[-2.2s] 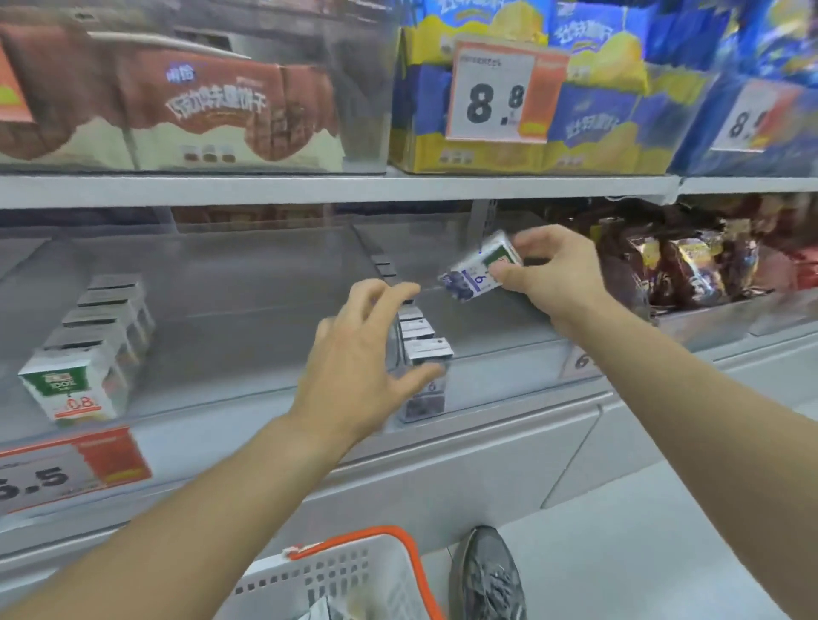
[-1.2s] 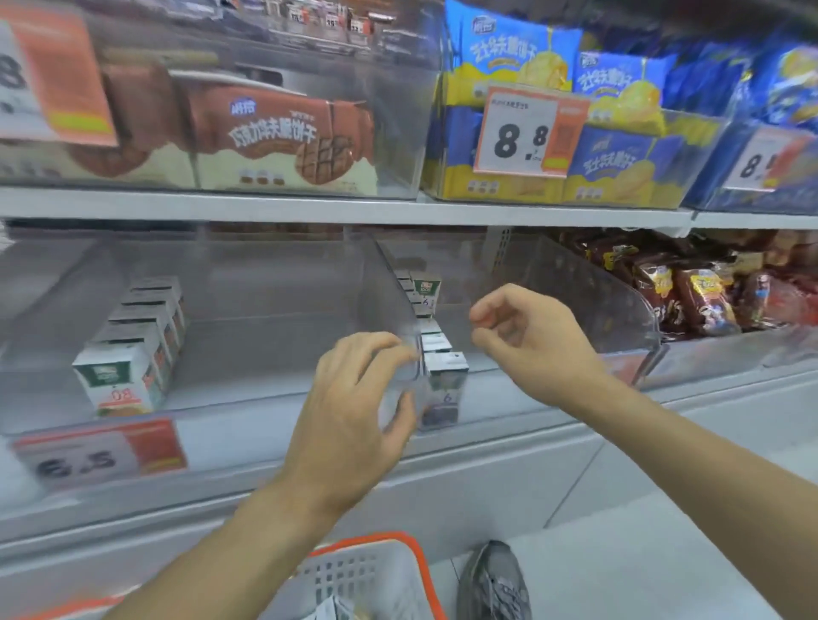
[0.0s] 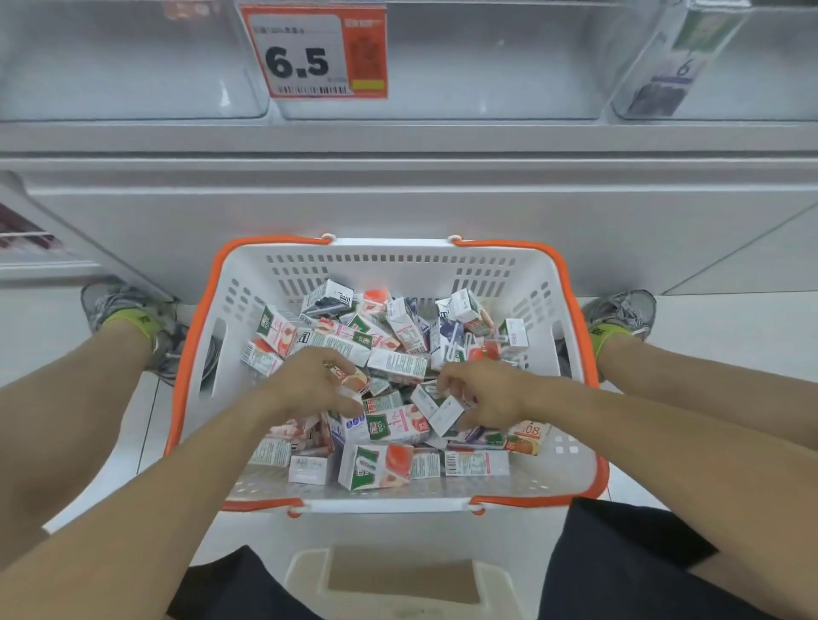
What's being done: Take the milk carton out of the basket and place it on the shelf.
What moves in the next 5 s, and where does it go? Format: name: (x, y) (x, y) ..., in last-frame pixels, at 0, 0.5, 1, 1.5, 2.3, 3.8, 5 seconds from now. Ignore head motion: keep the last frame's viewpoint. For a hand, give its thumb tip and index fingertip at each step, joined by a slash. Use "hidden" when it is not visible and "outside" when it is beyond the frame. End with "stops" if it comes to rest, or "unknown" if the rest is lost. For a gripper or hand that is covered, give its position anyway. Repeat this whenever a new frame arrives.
purple grape juice carton: (348, 426) (375, 402) (373, 373) (379, 278) (441, 260) outside outside
purple grape juice carton: (445, 414) (439, 421) (447, 412) (428, 257) (460, 313) outside outside
left hand: (363, 413)/(358, 377) (374, 373)/(356, 398) (388, 373)/(374, 362) (352, 206)/(428, 240) (465, 333)/(435, 253) (735, 21)/outside (742, 12)/outside
right hand: (456, 426)/(442, 391) (442, 417)/(446, 389) (455, 421)/(439, 397) (438, 252)/(426, 204) (476, 315)/(403, 248) outside outside

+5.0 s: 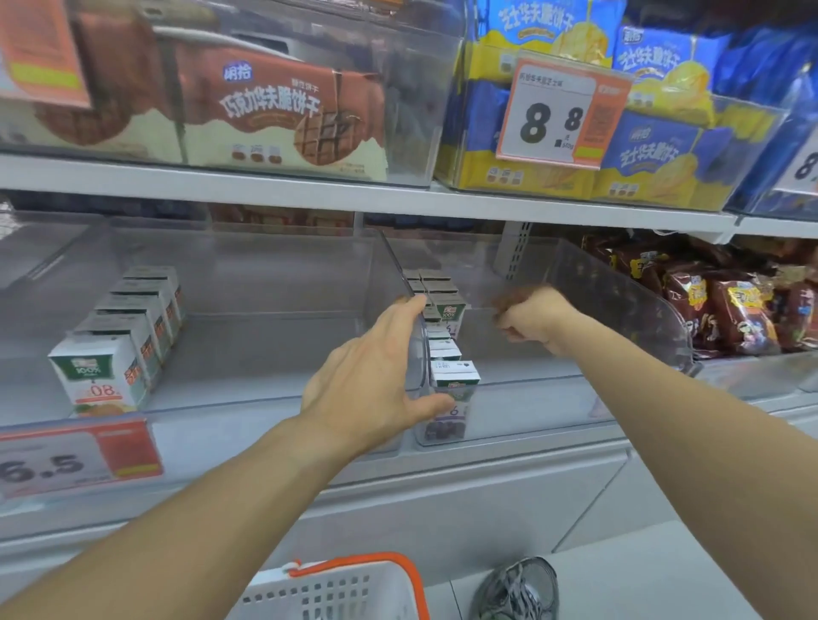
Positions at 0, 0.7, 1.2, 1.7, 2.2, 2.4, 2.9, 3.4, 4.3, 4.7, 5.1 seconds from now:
left hand: (462, 396)/(427, 286) outside outside outside outside outside outside outside outside outside outside
right hand: (502, 326)/(500, 318) outside outside outside outside outside outside outside outside outside outside

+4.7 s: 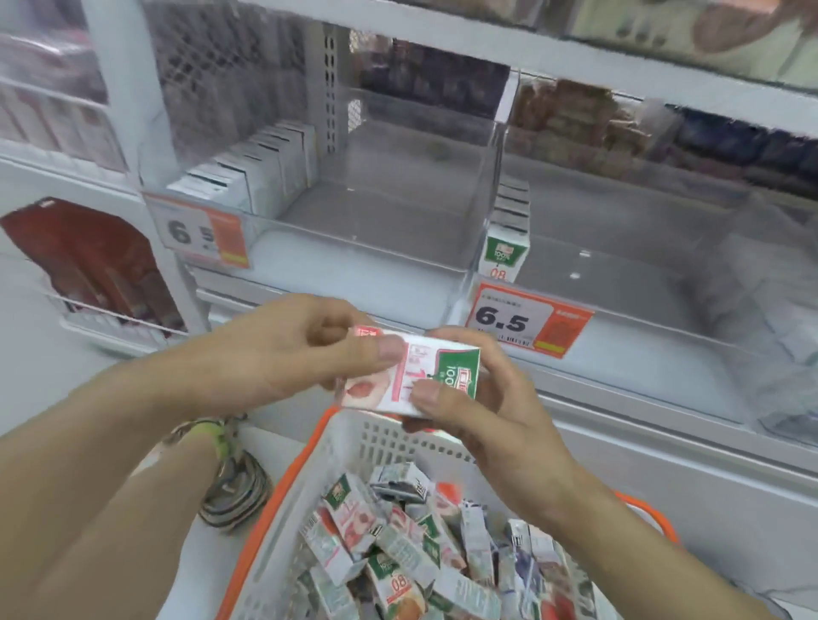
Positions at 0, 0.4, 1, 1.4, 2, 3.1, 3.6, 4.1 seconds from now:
pink peach juice carton: (421, 410) (378, 274) (337, 146) (330, 141) (327, 152) stops
pink peach juice carton: (412, 376) (323, 131) (310, 170) stops
left hand: (397, 352)/(395, 363) (241, 226)/(236, 205) (238, 217)/(239, 212) (227, 220)/(240, 211) (246, 221)/(243, 197) outside outside (376, 612)/(346, 605)
right hand: (415, 392)/(421, 345) (321, 153)/(371, 114) (310, 177)/(348, 114) (314, 176)/(338, 131) (300, 170)/(292, 175) outside outside outside

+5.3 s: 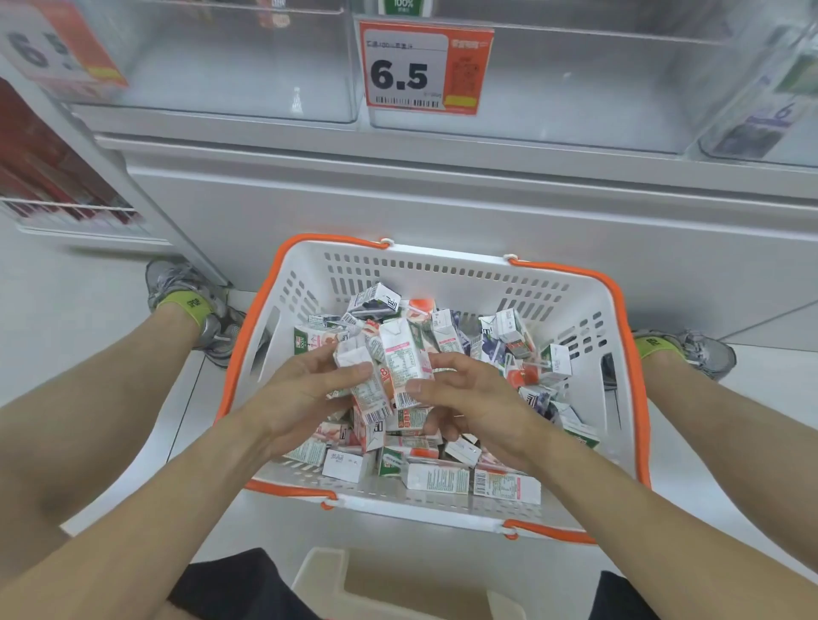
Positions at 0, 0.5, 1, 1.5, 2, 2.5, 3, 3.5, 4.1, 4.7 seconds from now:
pink peach juice carton: (405, 363) (386, 373) (415, 418) (408, 412) (305, 210) outside outside stops
pink peach juice carton: (363, 380) (350, 380) (373, 402) (377, 387) (281, 140) outside outside outside hidden hidden
left hand: (379, 365)/(379, 353) (375, 348)/(404, 365) (409, 390)/(433, 390) (412, 391)/(408, 377) (268, 244)/(288, 141) (93, 38)/outside (105, 49)/outside (138, 71)/(119, 40) (364, 389)/(366, 363) (392, 370)/(360, 359)
right hand: (404, 392)/(417, 363) (406, 404)/(394, 382) (429, 418)/(417, 333) (417, 422)/(408, 368) (312, 244)/(337, 163) outside (158, 10)/outside (148, 9)/outside (474, 388)/(475, 379) (440, 388)/(443, 361)

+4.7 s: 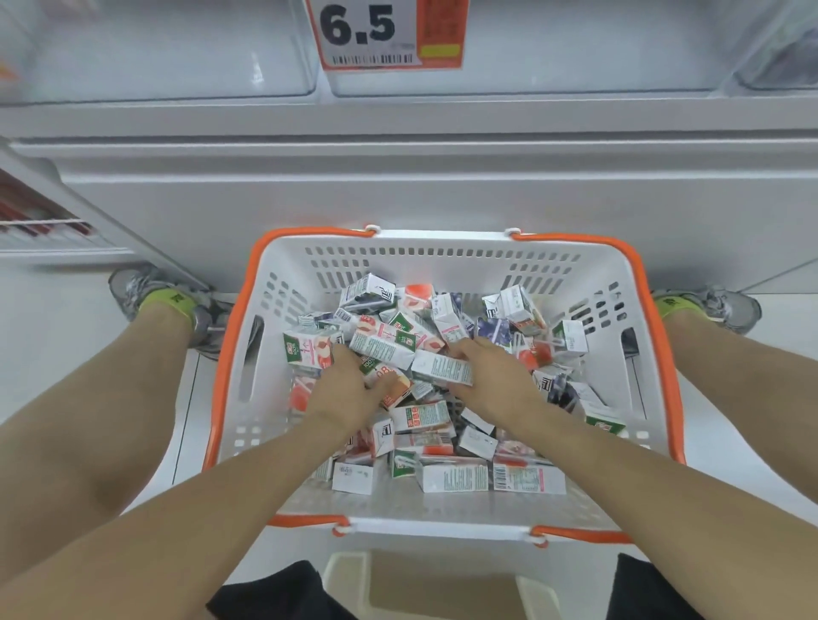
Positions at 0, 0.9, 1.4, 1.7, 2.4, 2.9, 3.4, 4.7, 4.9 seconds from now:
orange juice carton: (387, 381) (411, 358) (409, 314) (413, 307) (427, 326) (241, 219) (25, 145) outside outside
pink peach juice carton: (441, 369) (485, 365) (477, 280) (469, 276) (482, 314) (315, 164) outside outside outside
left hand: (394, 370)/(358, 360) (421, 372)/(399, 349) (420, 287)/(435, 287) (392, 249)/(428, 271) (504, 259)/(487, 263) (256, 166)/(294, 181) (10, 121)/(34, 101) (328, 0)/outside (334, 18)/outside
right hand: (448, 383)/(449, 352) (498, 363)/(503, 342) (507, 282)/(483, 290) (493, 290)/(467, 295) (473, 292)/(457, 211) (326, 151)/(352, 117) outside outside outside

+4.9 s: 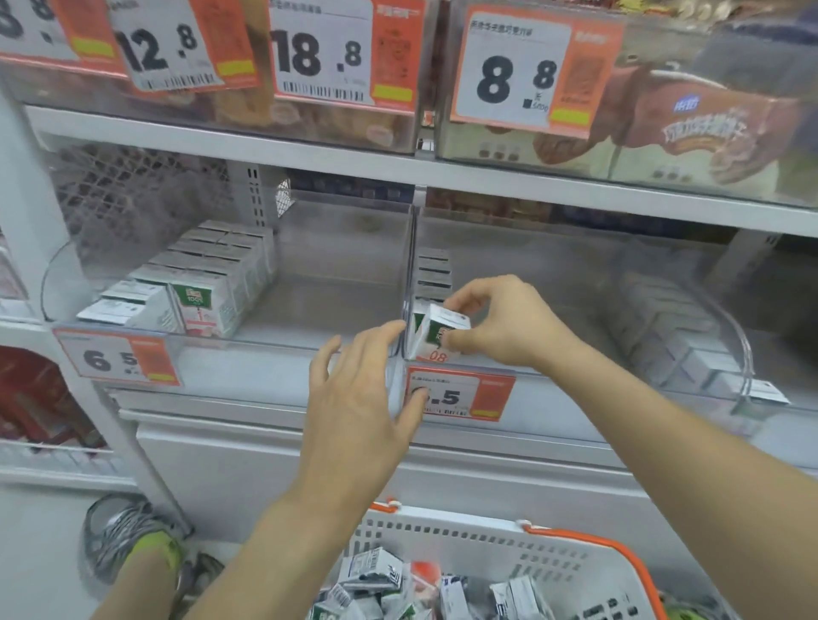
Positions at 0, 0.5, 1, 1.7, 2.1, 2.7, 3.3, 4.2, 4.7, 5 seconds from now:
pink peach juice carton: outside outside outside outside outside (379, 572) outside (139, 436) (53, 505) (36, 446)
pink peach juice carton: hidden hidden hidden outside outside (459, 540) (408, 587) (292, 361) (122, 405) (133, 427)
left hand: (424, 395)/(403, 330) (395, 384)/(401, 341) (390, 594)/(389, 567) outside/(331, 604) (374, 608)/(373, 602) (389, 595)/(394, 564) (419, 588)/(416, 573) (125, 402)/(185, 387) (81, 441)/(148, 390) (72, 467)/(146, 392)
right hand: (443, 343)/(445, 319) (465, 326)/(474, 301) (479, 613)/(473, 603) outside outside/(466, 586) (446, 600)/(474, 527) (434, 586)/(442, 539) (284, 395)/(336, 355) (93, 403)/(144, 358) (129, 431)/(97, 386)

